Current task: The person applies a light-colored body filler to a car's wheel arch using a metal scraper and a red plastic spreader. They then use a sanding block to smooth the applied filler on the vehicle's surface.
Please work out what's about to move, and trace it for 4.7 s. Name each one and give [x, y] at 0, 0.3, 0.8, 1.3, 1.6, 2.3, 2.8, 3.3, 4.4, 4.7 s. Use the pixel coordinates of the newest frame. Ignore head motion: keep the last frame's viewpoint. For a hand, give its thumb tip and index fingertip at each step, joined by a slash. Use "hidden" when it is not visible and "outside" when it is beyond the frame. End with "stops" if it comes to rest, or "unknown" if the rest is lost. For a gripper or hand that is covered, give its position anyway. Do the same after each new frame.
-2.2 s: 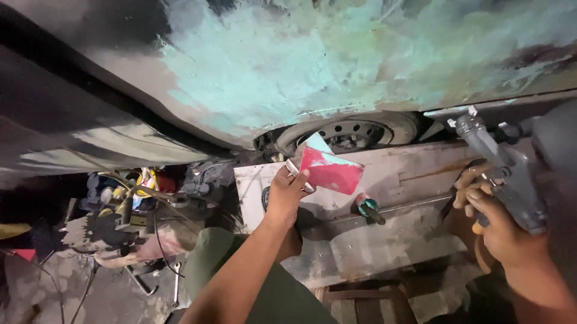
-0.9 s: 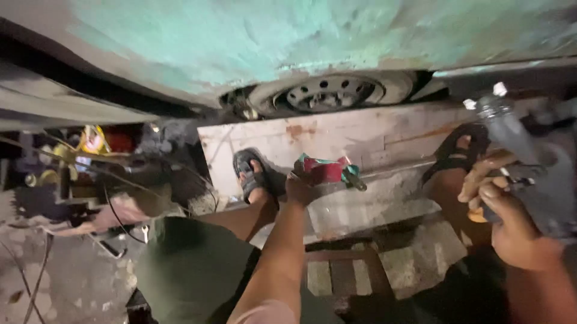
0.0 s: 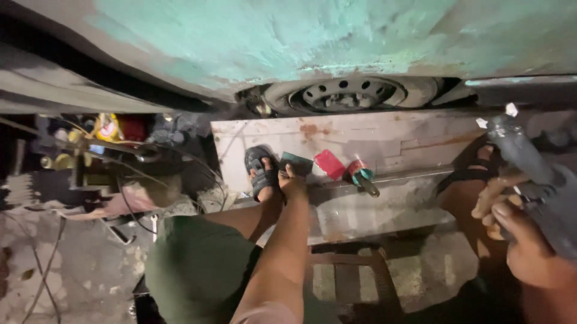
wide metal scraper: [296, 165] [311, 135] [290, 98] [327, 91] [326, 75] [380, 13] [302, 94] [355, 4] [339, 98] [344, 39]
gray spray gun with cup: [544, 184] [530, 185] [509, 189] [546, 196] outside outside outside outside outside outside
left hand: [286, 165]/[290, 165] [300, 142]/[302, 141] [276, 118]/[269, 115] [315, 103]/[320, 119] [317, 90]/[324, 78] [390, 15]/[407, 38] [301, 120]/[293, 73] [332, 44]/outside [334, 102]/[344, 101] [340, 26]/[349, 33]
right hand: [489, 201]/[481, 208] [496, 203]/[501, 202] [476, 209]/[477, 206] [504, 209]/[493, 207] [556, 212]/[540, 238] [565, 233]/[555, 235] outside outside/[561, 254] outside/[550, 246] [564, 228]/[542, 235]

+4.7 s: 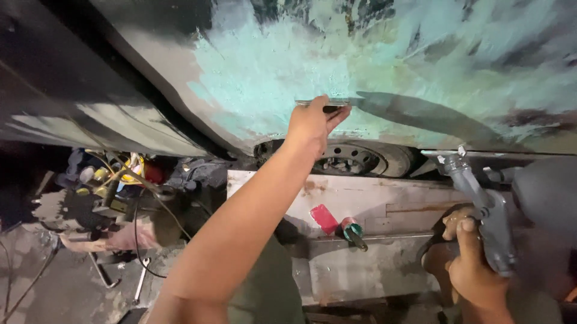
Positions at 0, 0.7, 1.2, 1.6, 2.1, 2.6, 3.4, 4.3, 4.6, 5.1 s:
wide metal scraper: [326, 103] [282, 137] [329, 130] [357, 118] [333, 117] [332, 53] [331, 88] [331, 139] [307, 134] [315, 107]
gray spray gun with cup: [487, 209] [375, 180] [476, 164] outside outside [531, 212] [500, 209] [474, 202] [379, 200] [464, 170]
left hand: [324, 96]/[330, 102] [281, 143]/[284, 155] [330, 137]/[303, 147] [359, 125]/[338, 135] [335, 122]/[316, 130] [330, 70]/[349, 73] [312, 116]/[327, 104] [324, 149]/[315, 131] [302, 137]/[291, 136] [303, 120]/[288, 121]
right hand: [465, 226]/[454, 233] [354, 193]/[370, 180] [457, 179]/[456, 175] [570, 198]/[541, 208] [567, 221]/[546, 219] [510, 220]/[492, 223] [478, 225]/[472, 215] [449, 220]/[451, 198] [368, 217]/[378, 211] [435, 185]/[460, 171]

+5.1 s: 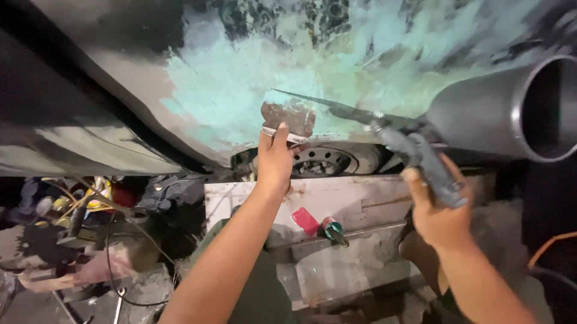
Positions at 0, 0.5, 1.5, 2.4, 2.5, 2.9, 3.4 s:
wide metal scraper: [288, 115] [323, 119] [268, 138] [273, 133] [277, 129] [285, 128] [258, 126]
gray spray gun with cup: [424, 160] outside [342, 142] [545, 133] outside [542, 130] [375, 142]
left hand: [279, 128]/[264, 130] [321, 128]/[326, 135] [267, 145]/[265, 143] [271, 141]/[274, 142] [275, 139]/[270, 140] [283, 140]/[269, 145] [256, 134]/[253, 138]
right hand: [402, 175]/[421, 162] [564, 167]/[535, 178] [328, 152]/[340, 153] [530, 144]/[502, 151] [565, 140]/[541, 154] [525, 137]/[514, 145] [354, 146]/[370, 142]

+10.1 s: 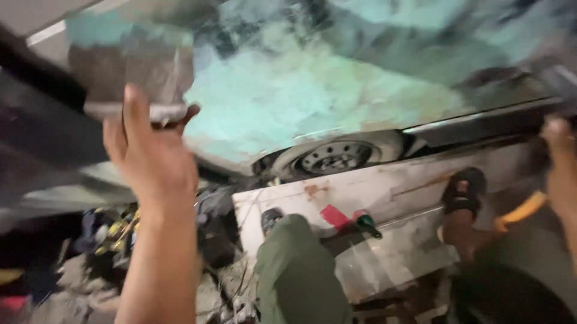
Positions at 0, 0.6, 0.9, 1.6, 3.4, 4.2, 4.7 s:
wide metal scraper: [132, 68] [198, 160] [201, 147] [258, 131] [283, 117] [366, 65] [359, 76]
gray spray gun with cup: [561, 79] outside outside [566, 140] [472, 115] [482, 138] [485, 140]
left hand: [130, 95]/[118, 104] [222, 164]/[199, 170] [225, 160]/[197, 154] [269, 141]/[262, 130] [286, 137]/[290, 135] [358, 62]/[356, 64] [345, 101]/[360, 73]
right hand: [555, 129]/[538, 132] outside outside [544, 157]/[553, 141] [454, 124]/[473, 125] [462, 148]/[497, 145] [463, 161]/[495, 143]

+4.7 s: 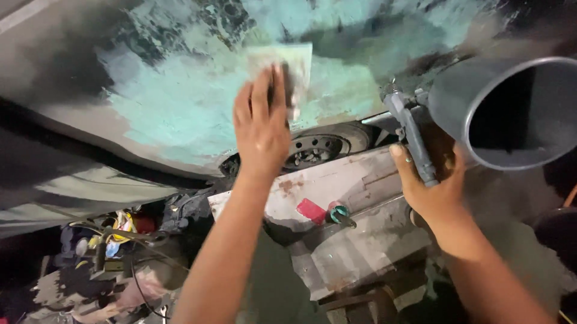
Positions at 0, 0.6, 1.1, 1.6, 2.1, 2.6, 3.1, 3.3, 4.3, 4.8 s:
wide metal scraper: [281, 76] [304, 111] [321, 144] [304, 80] [268, 142] [271, 114] [245, 85] [254, 95] [331, 127] [244, 140]
gray spray gun with cup: [410, 131] [434, 132] [439, 136] [425, 142] [410, 141] [410, 141] [410, 144] [407, 145] [510, 115] [402, 151]
left hand: [273, 101]/[281, 73] [300, 128]/[312, 104] [305, 141]/[314, 149] [291, 79]/[296, 84] [264, 146]/[268, 147] [270, 115]/[267, 113] [224, 119]/[241, 78] [244, 116]/[255, 89] [321, 131]/[326, 145] [237, 144]/[245, 151]
right hand: [392, 151]/[420, 132] [418, 141]/[423, 128] [422, 144]/[423, 135] [414, 151]/[418, 146] [397, 150]/[401, 142] [396, 154]/[401, 142] [397, 156]/[397, 146] [395, 156]/[396, 145] [480, 132]/[483, 131] [383, 168]/[399, 152]

